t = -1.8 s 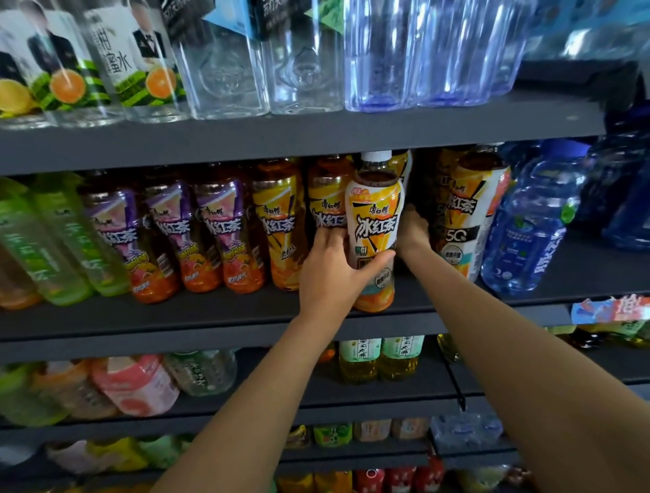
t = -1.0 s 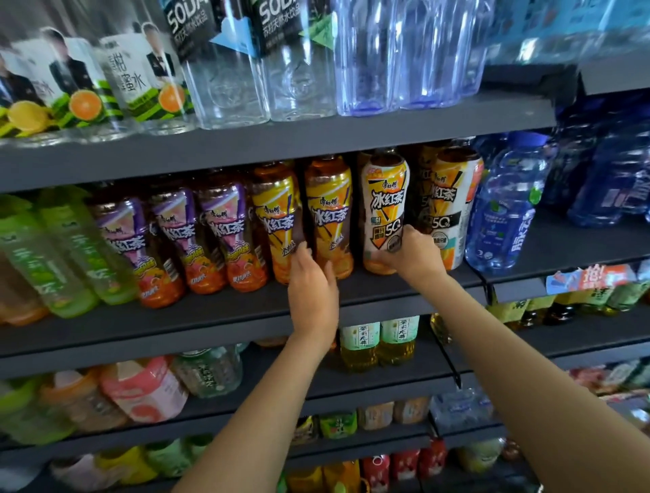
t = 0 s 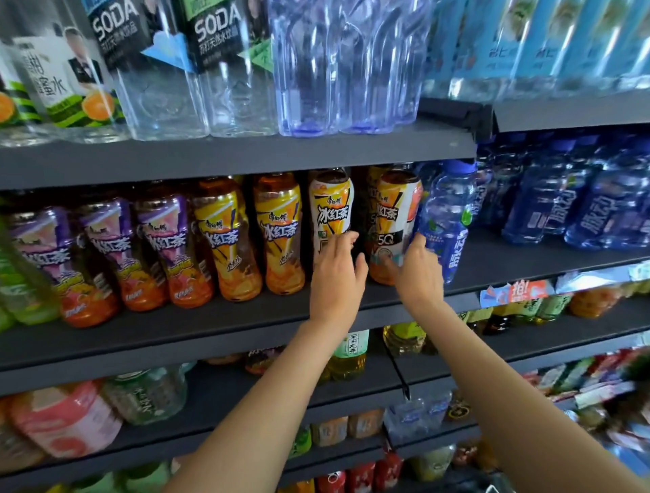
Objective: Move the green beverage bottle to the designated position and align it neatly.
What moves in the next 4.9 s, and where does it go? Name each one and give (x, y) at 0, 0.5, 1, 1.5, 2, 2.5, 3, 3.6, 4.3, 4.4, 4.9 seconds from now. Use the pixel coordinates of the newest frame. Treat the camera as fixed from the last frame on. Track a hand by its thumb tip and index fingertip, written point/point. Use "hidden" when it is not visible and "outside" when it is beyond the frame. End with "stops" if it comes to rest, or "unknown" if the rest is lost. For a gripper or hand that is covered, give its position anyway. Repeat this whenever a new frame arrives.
white and yellow iced tea bottle: (394, 224) (360, 232) (355, 235) (356, 235) (358, 234) (372, 227) (373, 221) (378, 218) (381, 229) stops
yellow iced tea bottle: (226, 239) (226, 239) (226, 239) (226, 239) (226, 239) (226, 239) (226, 239) (226, 239) (226, 239) (226, 239) (240, 232)
left hand: (360, 250)/(355, 232) (385, 242)/(342, 226) (378, 247)/(334, 228) (378, 247)/(337, 227) (382, 243)/(336, 230) (380, 249)/(340, 239) (341, 261)/(312, 247) (338, 263)/(311, 246) (286, 269)/(266, 252) (274, 275)/(253, 255) (253, 280)/(221, 271)
right hand: (384, 253)/(411, 245) (374, 277)/(376, 263) (390, 235)/(398, 219) (366, 235)/(379, 218) (378, 240)/(384, 227) (368, 268)/(381, 253) (369, 263)/(384, 245) (373, 260)/(388, 244) (277, 256)/(301, 253) (276, 258)/(301, 258) (280, 261)/(307, 263)

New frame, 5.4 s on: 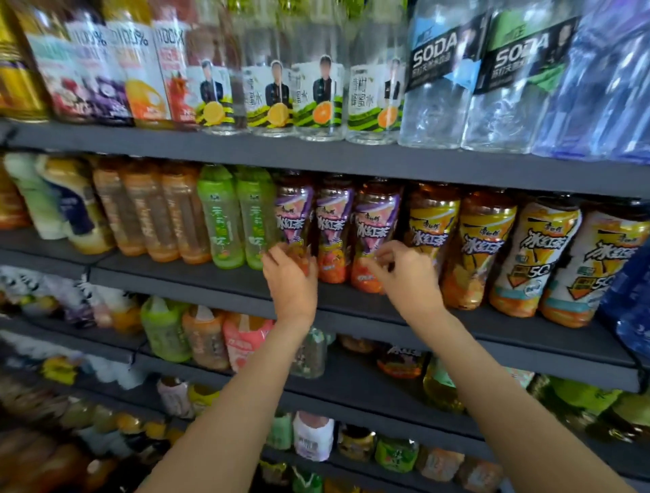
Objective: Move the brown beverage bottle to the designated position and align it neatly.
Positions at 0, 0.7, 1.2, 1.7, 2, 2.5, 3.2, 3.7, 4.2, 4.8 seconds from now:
green tea bottle: (221, 217) (221, 217) (221, 217) (214, 212) (202, 212) hidden hidden (57, 170) (57, 170) (163, 201)
green tea bottle: (258, 217) (258, 217) (258, 217) (267, 220) (262, 223) (200, 224) (203, 224) (203, 224) (250, 230) (261, 224)
green tea bottle: hidden hidden hidden hidden hidden (223, 202) (266, 201) (251, 208) (236, 187) hidden
left hand: (310, 255)/(283, 248) (299, 255)/(282, 240) (250, 246)/(236, 230) (234, 238)/(215, 230) (230, 242)/(213, 232) (201, 241)/(196, 221) (204, 238)/(201, 216) (203, 239)/(201, 217) (249, 242)/(238, 227) (224, 244)/(206, 228)
right hand: (360, 256)/(375, 253) (322, 258)/(345, 266) (268, 238)/(284, 240) (244, 242)/(279, 242) (237, 248)/(270, 251) (182, 266)/(208, 257) (266, 217)/(287, 222) (251, 222)/(283, 228) (241, 274)/(249, 256) (238, 245)/(270, 243)

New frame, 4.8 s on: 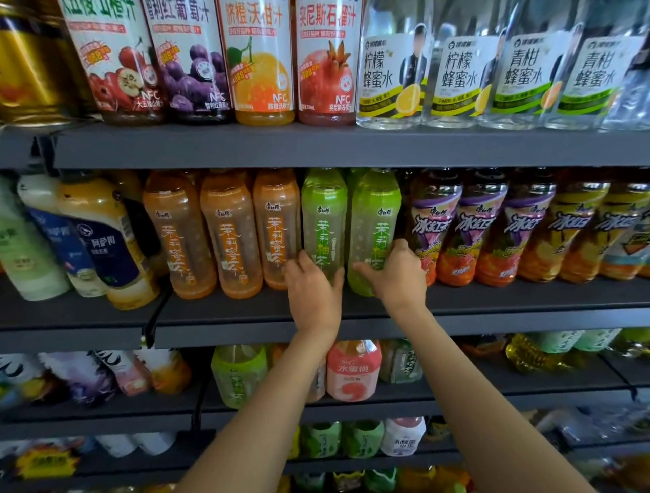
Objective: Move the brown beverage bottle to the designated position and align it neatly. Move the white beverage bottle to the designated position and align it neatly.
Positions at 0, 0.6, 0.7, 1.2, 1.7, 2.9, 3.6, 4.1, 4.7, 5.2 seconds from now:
brown tea bottle: (180, 235) (180, 235) (180, 235) (180, 235) (180, 235) (190, 230) (198, 232) (189, 231) stops
navy label milk tea bottle: (106, 241) (106, 241) (106, 241) (106, 241) (106, 241) (106, 241) (106, 241) (106, 241) (106, 241) (121, 236)
blue label white bottle: (57, 236) (57, 236) (57, 236) (57, 236) (57, 236) (57, 236) (57, 236) (57, 236) (57, 236) (83, 230)
left hand: (337, 263)/(299, 246) (342, 262)/(305, 255) (342, 262)/(305, 254) (248, 267)/(215, 249) (237, 256)/(215, 244) (204, 263)/(154, 233) (201, 289)/(169, 262) (225, 294)/(210, 258) (56, 277)/(35, 258) (97, 261)/(68, 237)
right hand: (354, 261)/(388, 252) (355, 265)/(387, 258) (355, 264)/(387, 258) (264, 249)/(292, 223) (263, 251)/(294, 240) (214, 274)/(255, 275) (218, 279)/(256, 281) (278, 282)/(309, 282) (90, 275)/(141, 242) (104, 265)/(141, 256)

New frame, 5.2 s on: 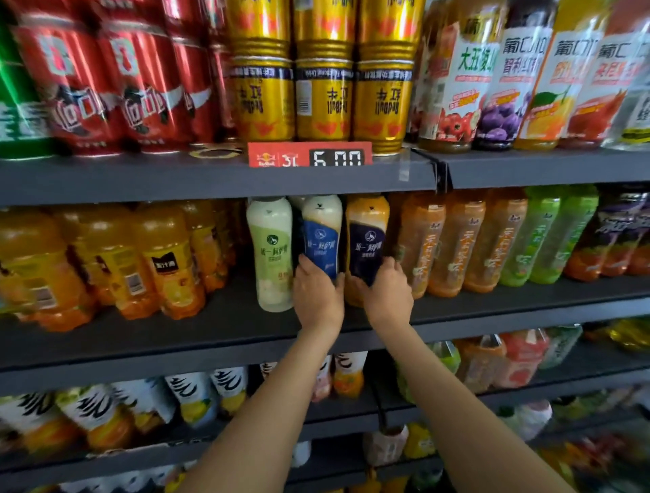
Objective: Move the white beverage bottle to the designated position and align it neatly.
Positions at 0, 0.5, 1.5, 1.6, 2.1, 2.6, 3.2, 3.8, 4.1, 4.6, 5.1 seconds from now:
green label white bottle: (272, 254) (272, 254) (272, 246) (270, 247) (265, 248) (267, 249) (227, 253) (220, 253) (220, 253) (265, 252) (269, 249)
left hand: (339, 271)/(300, 251) (334, 274)/(303, 258) (288, 278)/(256, 265) (286, 278)/(255, 265) (283, 277)/(254, 261) (276, 291)/(240, 264) (238, 282)/(218, 274) (232, 283)/(210, 271) (232, 283)/(210, 272) (275, 280)/(252, 269) (280, 277)/(254, 261)
right hand: (355, 274)/(379, 264) (352, 271)/(379, 265) (304, 272)/(332, 268) (303, 272)/(329, 268) (296, 273)/(322, 270) (286, 272)/(301, 265) (263, 280)/(285, 269) (259, 272)/(286, 262) (261, 274)/(285, 265) (293, 288)/(330, 276) (297, 288)/(327, 277)

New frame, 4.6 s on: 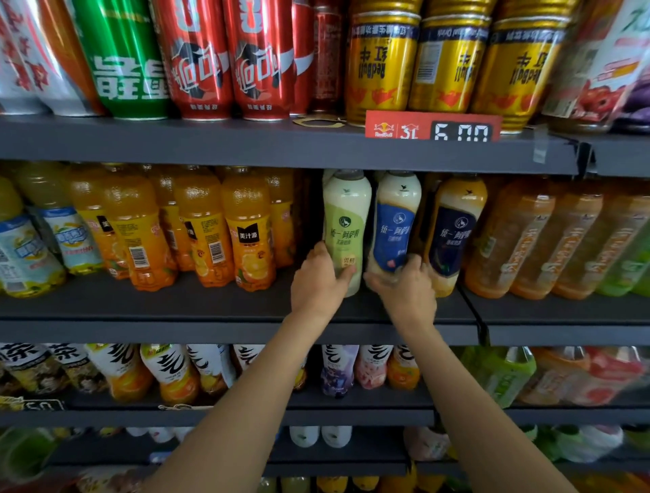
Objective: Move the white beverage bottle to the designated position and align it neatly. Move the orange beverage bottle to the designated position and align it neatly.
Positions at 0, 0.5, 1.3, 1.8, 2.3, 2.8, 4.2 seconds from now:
orange juice bottle: (249, 229) (249, 229) (249, 229) (249, 229) (249, 229) (249, 229) (228, 231)
left hand: (353, 262)/(327, 248) (357, 259)/(329, 240) (354, 261)/(331, 242) (353, 261)/(321, 235) (350, 286)/(321, 253) (282, 271)/(269, 248) (242, 261)/(213, 243)
right hand: (369, 272)/(407, 264) (371, 273)/(402, 265) (428, 275)/(457, 261) (422, 274)/(458, 260) (377, 279)/(408, 254) (351, 263)/(364, 252) (272, 237)/(287, 225)

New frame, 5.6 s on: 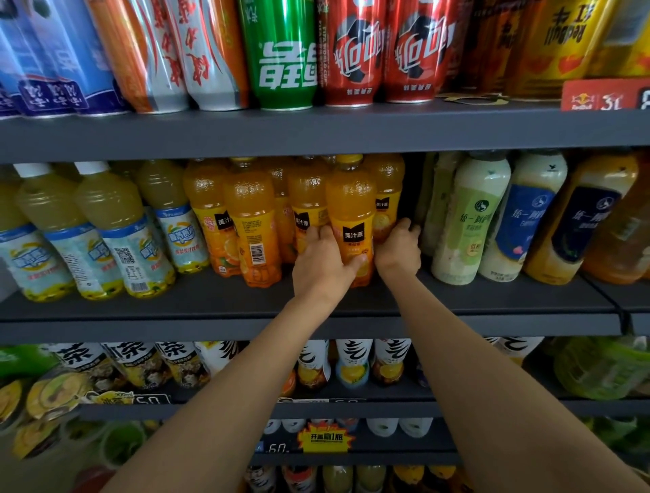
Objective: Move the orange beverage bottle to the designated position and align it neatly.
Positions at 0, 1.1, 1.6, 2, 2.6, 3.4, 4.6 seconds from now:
orange juice bottle: (351, 222) (386, 217) (395, 221) stops
orange juice bottle: (309, 208) (309, 208) (314, 214) (321, 216) (334, 210) (323, 217) (294, 222)
left hand: (364, 252)/(334, 232) (392, 248)/(368, 230) (324, 244)/(293, 224) (329, 243)/(305, 225) (275, 249)/(234, 228) (274, 246)/(238, 224) (307, 257)/(268, 237)
right hand: (373, 236)/(399, 228) (372, 276)/(394, 253) (379, 263)/(416, 246) (345, 275)/(359, 245) (317, 241)/(348, 225) (311, 259)/(332, 241) (332, 226)/(355, 221)

